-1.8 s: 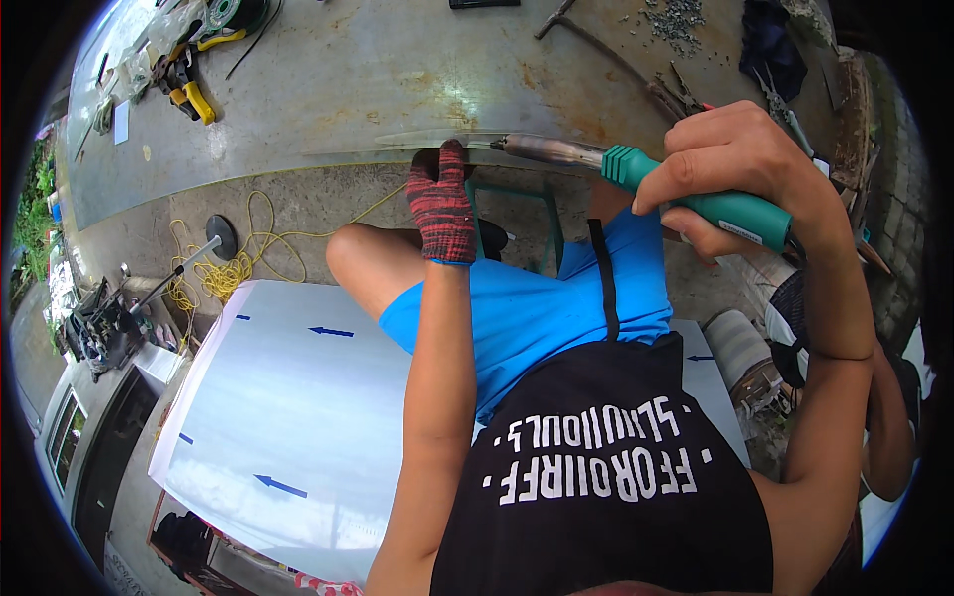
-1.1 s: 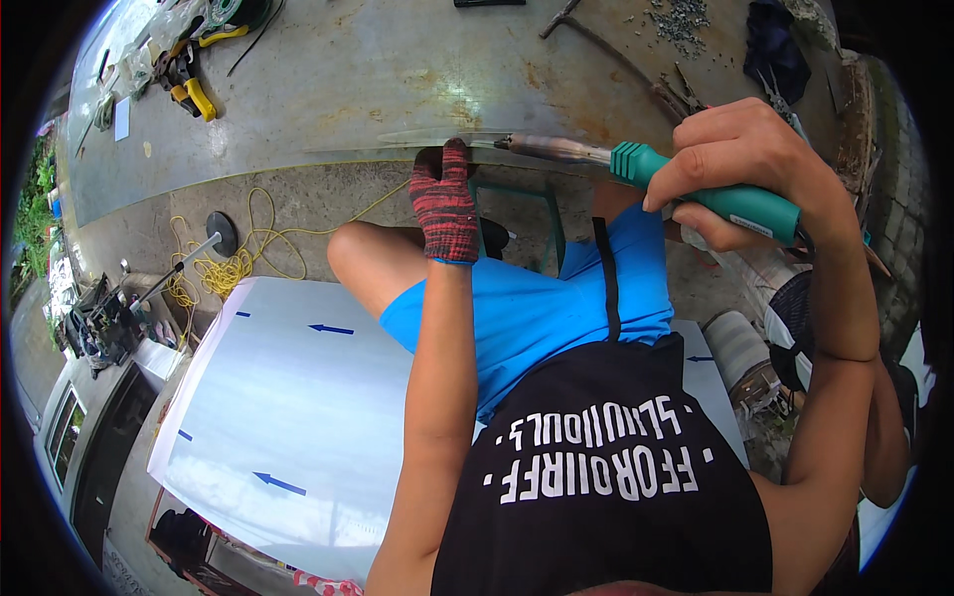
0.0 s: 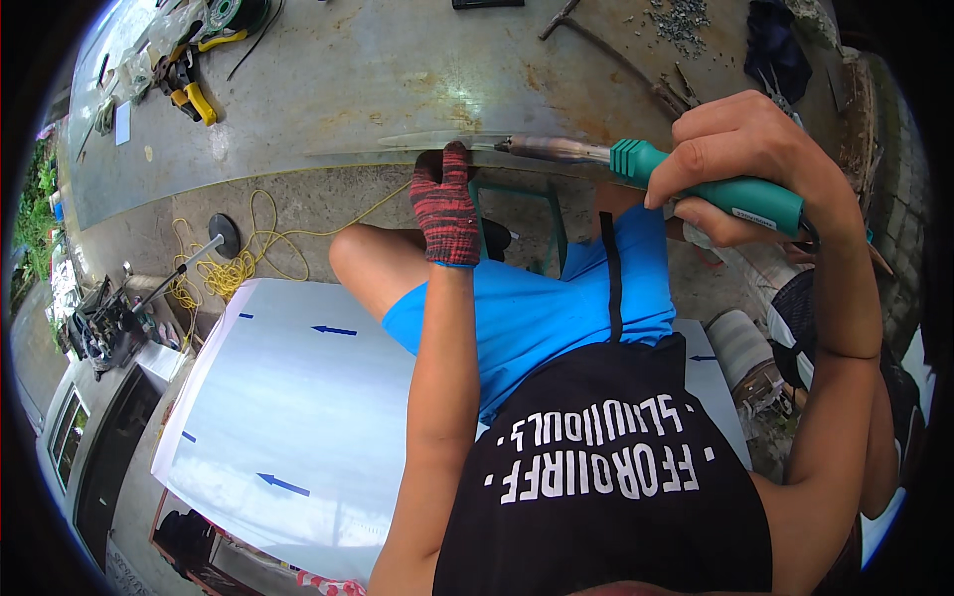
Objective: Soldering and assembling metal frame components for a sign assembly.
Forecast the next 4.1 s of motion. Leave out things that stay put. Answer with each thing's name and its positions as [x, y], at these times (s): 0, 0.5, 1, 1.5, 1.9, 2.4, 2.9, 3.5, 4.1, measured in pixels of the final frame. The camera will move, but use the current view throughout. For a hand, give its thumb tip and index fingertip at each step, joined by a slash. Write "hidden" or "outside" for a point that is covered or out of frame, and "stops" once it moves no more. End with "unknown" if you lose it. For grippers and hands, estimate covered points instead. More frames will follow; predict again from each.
right hand: [690, 210]/[672, 202] [690, 210]/[672, 200] [694, 199]/[674, 190] [692, 205]/[675, 197] [696, 201]/[674, 191] [699, 197]/[672, 185] [708, 203]/[677, 179] [697, 198]/[675, 184] [686, 212]/[669, 200]

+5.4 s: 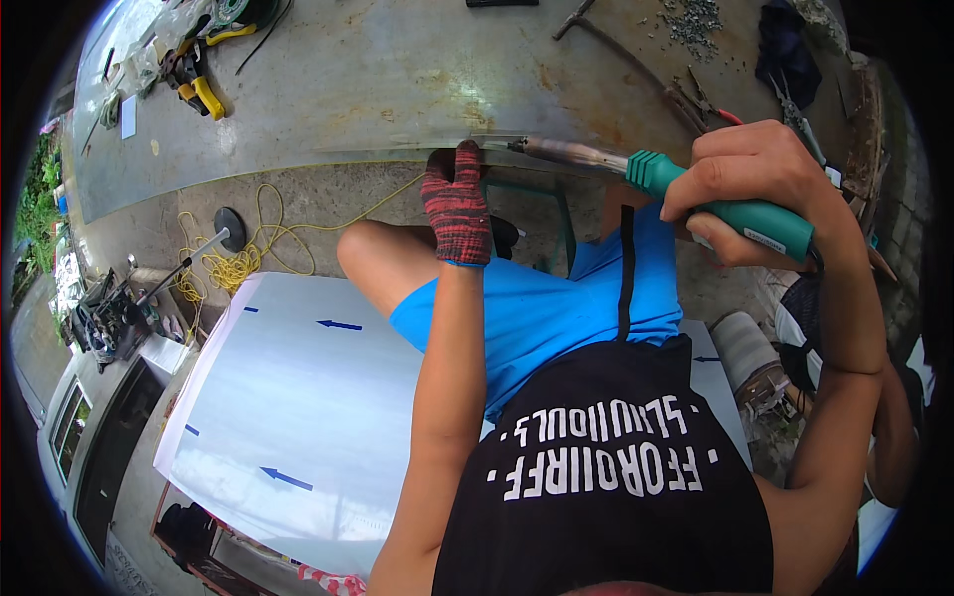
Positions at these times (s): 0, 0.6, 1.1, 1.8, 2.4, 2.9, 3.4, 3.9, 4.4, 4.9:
soldering iron with green handle: [662, 179] [663, 172] [658, 173] [661, 183] [660, 184] [647, 161] [641, 169] [653, 169] stops
right hand: [707, 225]/[685, 215] [710, 213]/[688, 202] [696, 230]/[684, 213] [708, 226]/[686, 216] [706, 236]/[688, 220] [690, 216]/[666, 199] [685, 221]/[659, 205] [704, 218]/[674, 202] stops

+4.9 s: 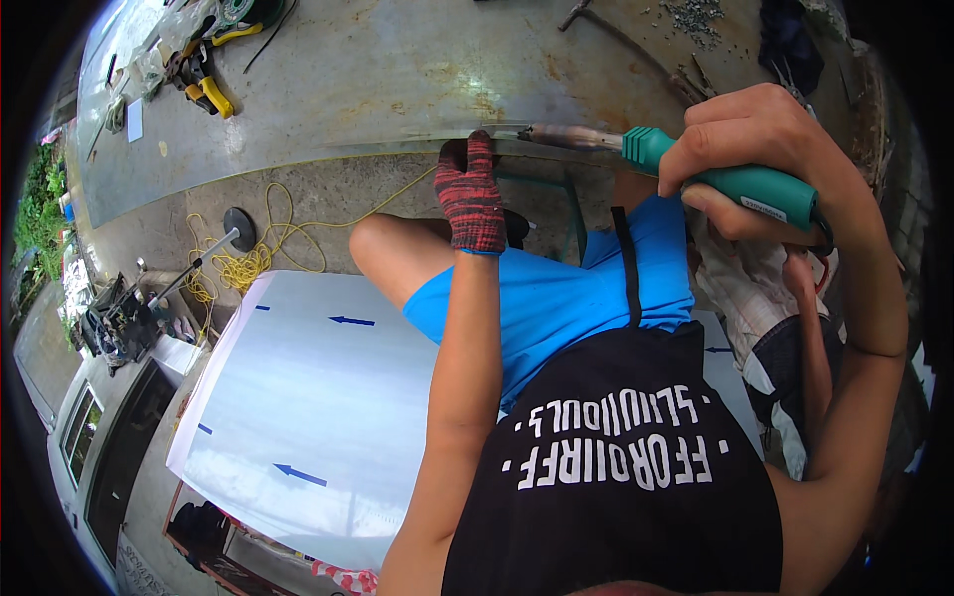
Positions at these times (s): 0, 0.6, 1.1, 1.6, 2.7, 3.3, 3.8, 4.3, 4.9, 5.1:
right hand: [711, 206]/[683, 185] [708, 199]/[683, 179] [705, 189]/[679, 171] [703, 186]/[675, 168] [702, 184]/[670, 168] [704, 183]/[672, 167] [710, 185]/[677, 168] [703, 187]/[671, 171] [706, 191]/[675, 172] [710, 191]/[679, 173]

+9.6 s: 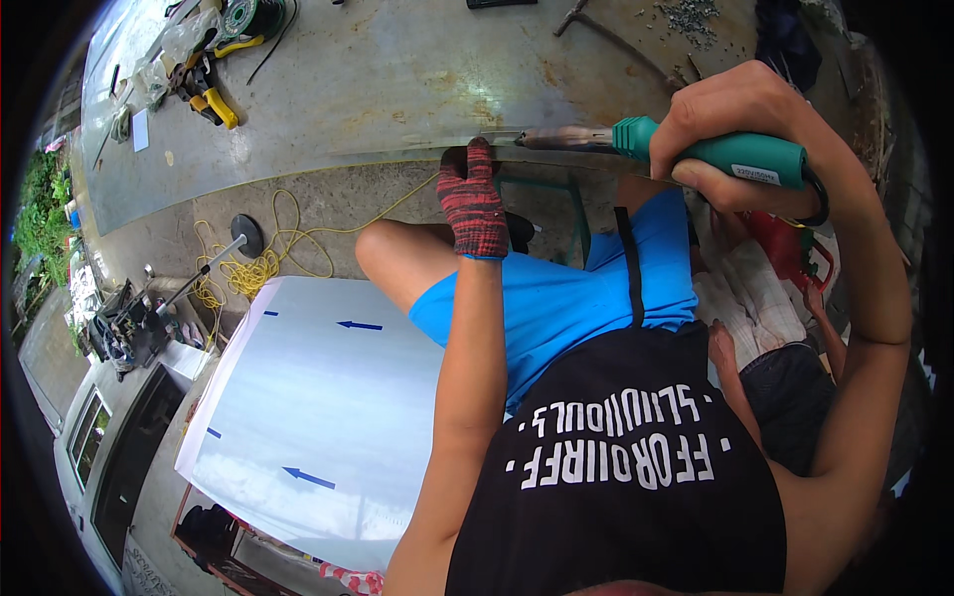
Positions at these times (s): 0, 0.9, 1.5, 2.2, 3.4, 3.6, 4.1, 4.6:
right hand: [693, 189]/[678, 164] [685, 195]/[661, 178] [699, 187]/[670, 173] stops

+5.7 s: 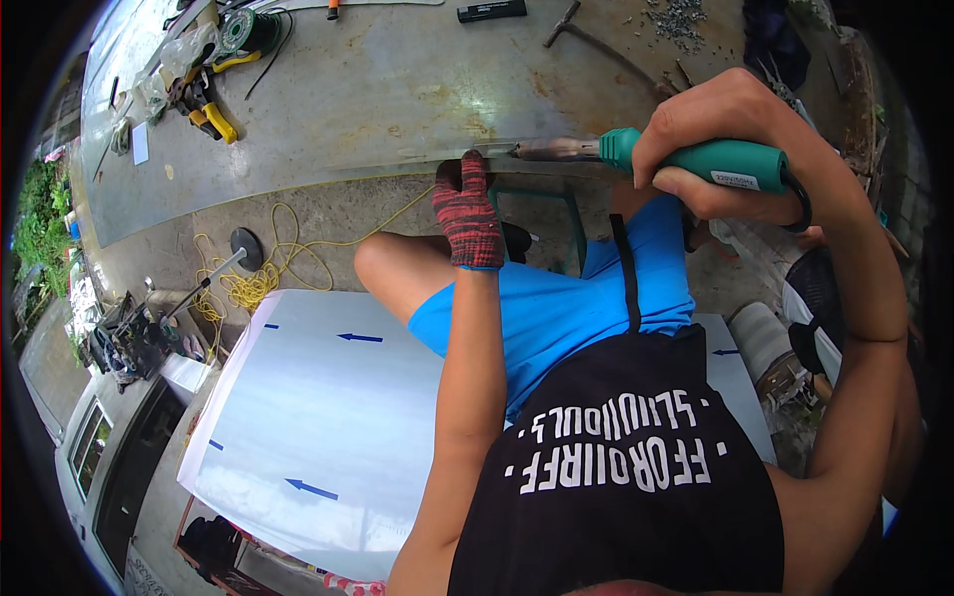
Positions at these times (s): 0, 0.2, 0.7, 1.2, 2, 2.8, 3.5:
soldering iron with green handle: [638, 150] [634, 151] [638, 142] [634, 145] [711, 130] [859, 83] [806, 48]
right hand: [671, 191]/[657, 168] [669, 188]/[655, 167] [678, 181]/[656, 170] [678, 187]/[656, 171] [789, 197]/[758, 164] [840, 90]/[847, 76] [792, 75]/[785, 51]

